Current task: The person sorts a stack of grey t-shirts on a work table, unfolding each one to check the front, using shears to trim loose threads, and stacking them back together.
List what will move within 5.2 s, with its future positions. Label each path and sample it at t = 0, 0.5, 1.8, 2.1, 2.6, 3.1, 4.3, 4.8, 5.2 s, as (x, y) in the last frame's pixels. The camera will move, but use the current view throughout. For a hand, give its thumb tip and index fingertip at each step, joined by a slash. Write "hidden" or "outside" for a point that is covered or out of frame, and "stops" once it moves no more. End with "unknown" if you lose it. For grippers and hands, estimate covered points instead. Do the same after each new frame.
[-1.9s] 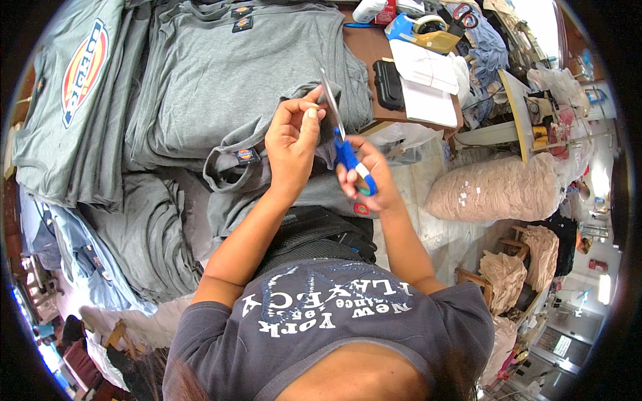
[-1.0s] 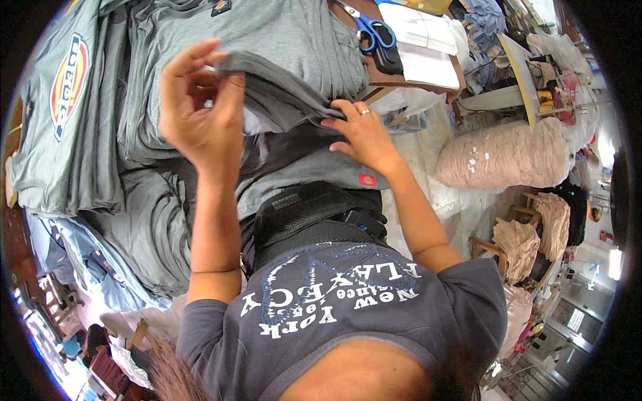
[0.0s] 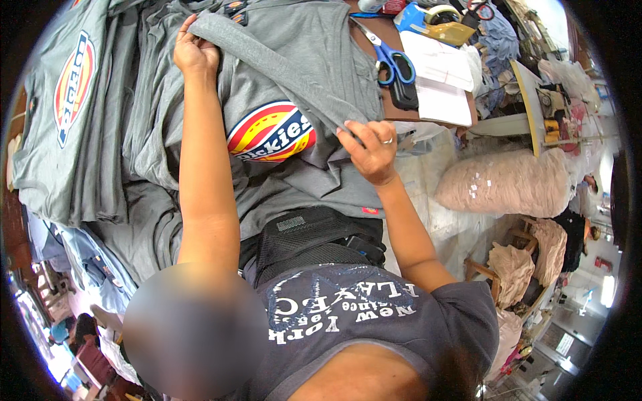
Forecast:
grey tank top with logo: (286, 130) (288, 131) (288, 137) (240, 195) (283, 134) (286, 133) (278, 133) (273, 135) (266, 157)
left hand: (198, 26)/(196, 16) (190, 32)/(186, 22) (182, 192)/(189, 182) (47, 258)/(37, 219) (167, 62)/(167, 61) (200, 50)/(186, 33) (154, 36)/(153, 24) (122, 25)/(127, 28) unknown
right hand: (351, 139)/(346, 135) (345, 143)/(340, 139) (311, 10)/(314, 2) (571, 68)/(556, 39) (341, 5)/outside (320, 28)/(323, 7) outside outside outside

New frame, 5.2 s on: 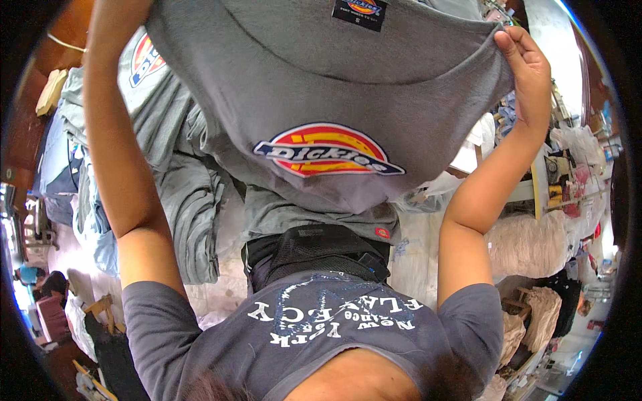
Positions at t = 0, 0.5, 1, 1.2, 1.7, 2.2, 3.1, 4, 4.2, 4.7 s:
grey tank top with logo: (326, 148) (316, 178) (321, 160) (321, 159) (322, 158) (315, 162) (312, 180) (312, 171) (313, 163) (311, 156)
left hand: outside (257, 34)/(253, 33) (271, 47)/(261, 46) (266, 42)/(253, 43) (216, 138)/(213, 140) (210, 176)/(206, 179) (208, 173)/(199, 164) (271, 63)/(262, 55) (260, 43)/(250, 40) (251, 49)/(243, 37)
right hand: (501, 39)/(496, 33) (389, 62)/(396, 62) (379, 70)/(394, 71) (382, 67)/(397, 69) (421, 172)/(418, 172) (397, 191)/(397, 175) (415, 211)/(417, 209) (382, 85)/(390, 77) (396, 69)/(401, 64) (383, 67)/(393, 61)

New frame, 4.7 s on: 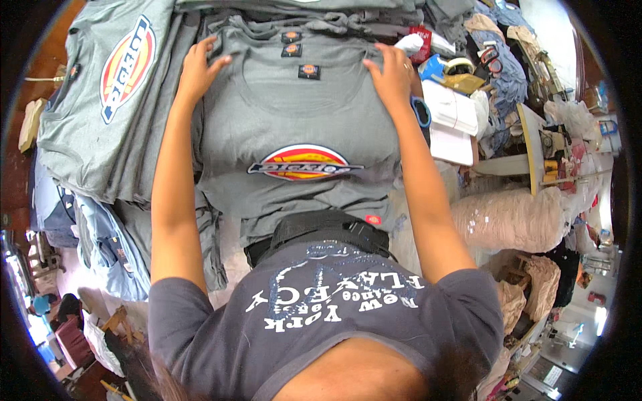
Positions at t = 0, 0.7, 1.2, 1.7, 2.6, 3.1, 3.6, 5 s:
grey tank top with logo: (303, 157) (307, 158) (459, 296) outside outside stops
bundle of grey shirts: hidden hidden hidden hidden hidden hidden (298, 173) (289, 163)
left hand: (227, 54)/(216, 42) (218, 186)/(214, 180) (62, 202)/(52, 135) unknown
right hand: (371, 59)/(381, 51) (394, 179)/(390, 168) (534, 168)/(530, 132) unknown

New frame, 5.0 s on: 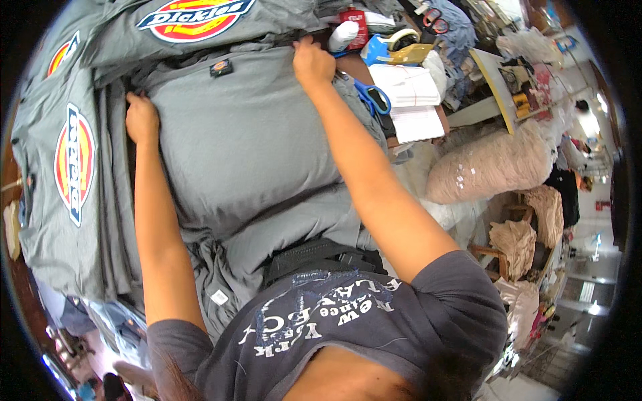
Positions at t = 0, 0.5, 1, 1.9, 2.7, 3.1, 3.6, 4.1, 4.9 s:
bundle of grey shirts: (261, 195) (296, 213) stops
grey shirt with white tag: (246, 140) (259, 149) (248, 156) (241, 219) (238, 149) (244, 148) (250, 146) (254, 135) (244, 135)
left hand: (144, 92)/(134, 100) (177, 229)/(163, 226) (178, 230)/(171, 232) (79, 220)/(86, 207) (162, 240)/(157, 236) (181, 221)/(190, 222) (172, 227)/(178, 228) (200, 221)/(199, 217) (213, 207)/(210, 205)
right hand: (296, 44)/(309, 45) (359, 164)/(363, 157) (339, 170)/(350, 161) (439, 78)/(414, 68) (386, 150)/(375, 135) (381, 143)/(374, 137) (394, 135)/(386, 129) (371, 91)/(375, 81) (370, 89)/(372, 87)

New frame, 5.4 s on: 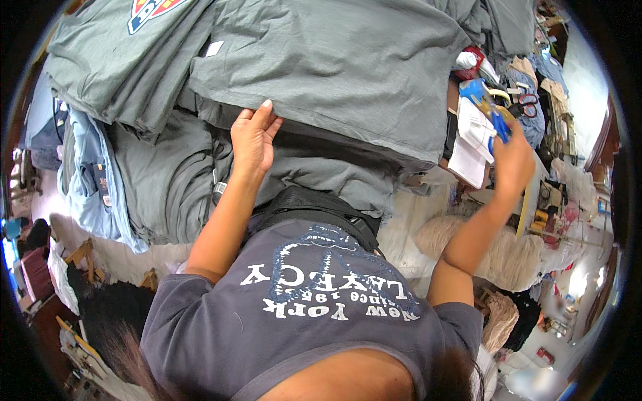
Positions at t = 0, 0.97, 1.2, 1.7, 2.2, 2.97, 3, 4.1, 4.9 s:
blue-handled shears: (496, 116) (313, 105) (314, 104) (316, 105) (433, 117) (454, 146) (454, 147) (466, 120) (469, 128)
grey shirt with white tag: (336, 75) (332, 60) (330, 59) (329, 61) (326, 78) (333, 85) (334, 85) (338, 60) (342, 60)
left hand: (269, 103)/(266, 103) (271, 106)/(267, 100) (271, 106)/(267, 100) (271, 104)/(267, 99) (275, 108)/(272, 105) (295, 112)/(292, 114) (290, 111)/(286, 111) (220, 53)/(207, 54) (223, 59)/(207, 56)
right hand: (499, 138)/(507, 122) (326, 127)/(323, 94) (327, 126)/(323, 94) (328, 128)/(327, 96) (423, 127)/(434, 106) (440, 155)/(455, 146) (440, 156)/(455, 147) (453, 122)/(465, 121) (455, 125)/(467, 127)

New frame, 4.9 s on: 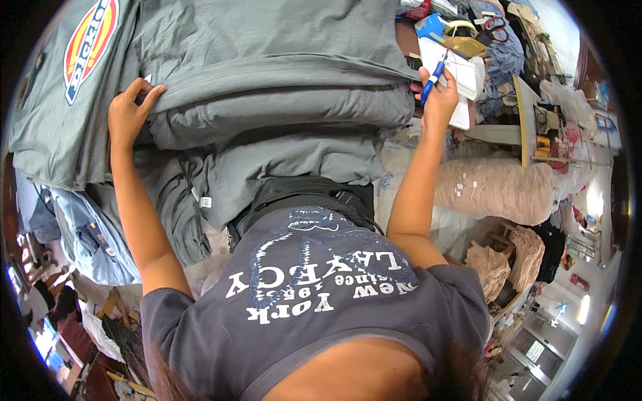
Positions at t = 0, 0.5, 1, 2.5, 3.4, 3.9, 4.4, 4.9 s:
blue-handled shears: (438, 70) (446, 73) (436, 99) (426, 67) (336, 131) (342, 125) (327, 126) (323, 119)
grey shirt with white tag: (276, 42) (280, 40) (291, 42) (292, 29) (292, 66) stops
left hand: (164, 85)/(149, 89) (161, 86)/(148, 89) (256, 74)/(253, 55) (275, 47)/(275, 41) (272, 104)/(271, 104) (269, 100)/(264, 99) (282, 105)/(277, 96) (283, 105)/(279, 94)
right hand: (423, 70)/(438, 69) (428, 71)/(443, 68) (419, 102)/(430, 96) (406, 70)/(426, 52) (337, 142)/(341, 119) (334, 146)/(343, 123) (330, 147)/(340, 120) (324, 142)/(334, 114)

